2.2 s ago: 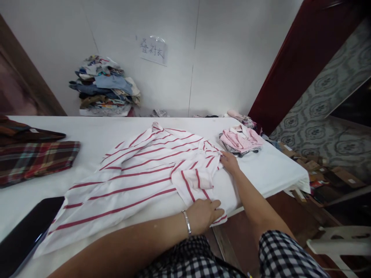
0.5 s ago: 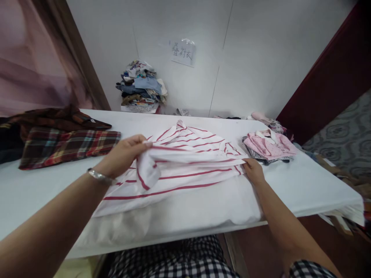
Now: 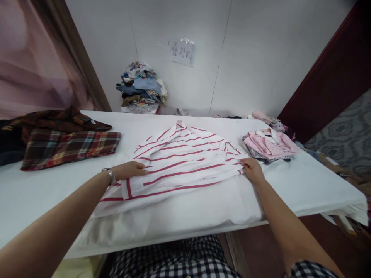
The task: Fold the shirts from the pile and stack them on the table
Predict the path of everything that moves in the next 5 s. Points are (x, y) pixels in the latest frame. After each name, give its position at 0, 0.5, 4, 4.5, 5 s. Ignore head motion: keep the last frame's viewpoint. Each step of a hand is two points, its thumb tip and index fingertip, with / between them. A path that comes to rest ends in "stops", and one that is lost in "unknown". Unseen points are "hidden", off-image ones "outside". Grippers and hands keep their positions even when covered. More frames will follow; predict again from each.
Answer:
white shirt with red stripes: (177, 164) (177, 162) (173, 162) (179, 171) (163, 166)
left hand: (149, 174)/(139, 176) (155, 170)/(153, 171) (135, 130)/(141, 132) (139, 168)/(148, 169) (181, 182)/(184, 162)
right hand: (245, 167)/(241, 167) (248, 160)/(244, 161) unknown

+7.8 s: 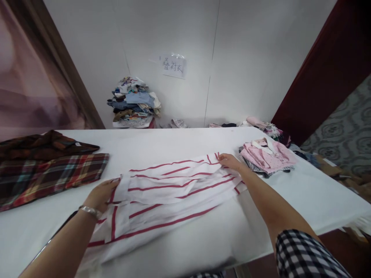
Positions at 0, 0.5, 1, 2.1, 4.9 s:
white shirt with red stripes: (169, 197) (166, 197) (166, 197) (164, 194) (187, 189)
right hand: (221, 162)/(218, 161) (221, 157)/(218, 158) (220, 154)/(218, 151) (222, 159)/(222, 158) (192, 177)/(191, 172)

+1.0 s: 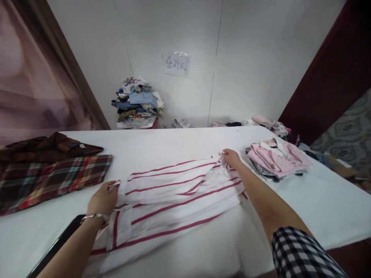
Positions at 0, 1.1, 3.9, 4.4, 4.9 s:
white shirt with red stripes: (169, 201) (167, 198) (191, 193) (204, 191) (204, 198)
left hand: (120, 185)/(118, 185) (145, 190)/(144, 181) unknown
right hand: (225, 155)/(223, 152) (228, 161)/(227, 159) (196, 180)/(195, 174) (212, 164)/(210, 162) (183, 190)/(176, 186)

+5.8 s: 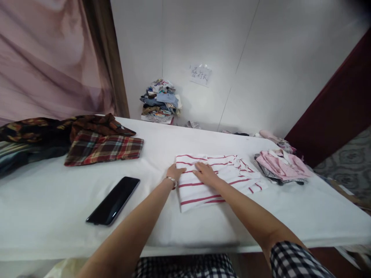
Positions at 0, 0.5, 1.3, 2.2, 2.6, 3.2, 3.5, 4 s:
white shirt with red stripes: (212, 180) (192, 182) (210, 179) (211, 182) (214, 165) (201, 178) stops
left hand: (184, 168)/(181, 167) (168, 162)/(165, 161) (199, 174)/(196, 168) (213, 162)/(210, 154) (213, 144)/(210, 145) (184, 190)/(183, 188) (184, 176)/(179, 174) (186, 188)/(187, 178)
right hand: (194, 170)/(193, 166) (188, 179)/(185, 170) (215, 175)/(213, 161) (228, 189)/(225, 194) (232, 172)/(232, 178) (230, 199)/(225, 200) (227, 188)/(224, 181) (222, 197)/(218, 185)

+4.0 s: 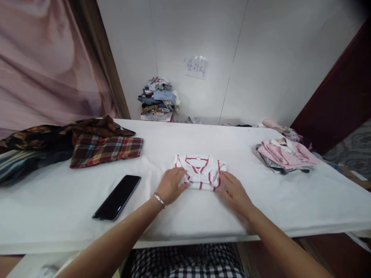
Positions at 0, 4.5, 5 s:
white shirt with red stripes: (199, 172) hidden (288, 150)
red and brown plaid shirt: (106, 150) (136, 142) (209, 175)
left hand: (185, 182)/(186, 172) (143, 125)/(139, 123) (219, 179)/(214, 164)
right hand: (221, 189)/(217, 177) (208, 189)/(205, 175) (223, 164)/(217, 163)

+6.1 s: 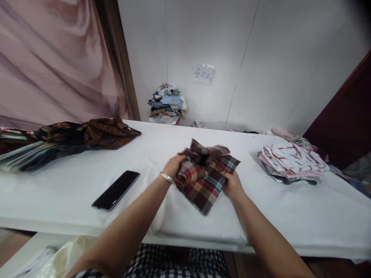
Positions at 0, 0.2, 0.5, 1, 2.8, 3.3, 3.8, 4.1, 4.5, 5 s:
red and brown plaid shirt: (206, 176) (200, 169) (196, 177) (193, 176) (197, 171) (202, 170) (202, 170) (203, 169) (202, 170) (207, 169)
right hand: (221, 172)/(222, 165) (232, 166)/(236, 161) (216, 171)/(216, 165) (205, 179)/(203, 179) (219, 170)/(219, 162) (248, 150)/(250, 153) (218, 160)/(215, 159) (189, 153)/(187, 139) (185, 153)/(186, 141) unknown

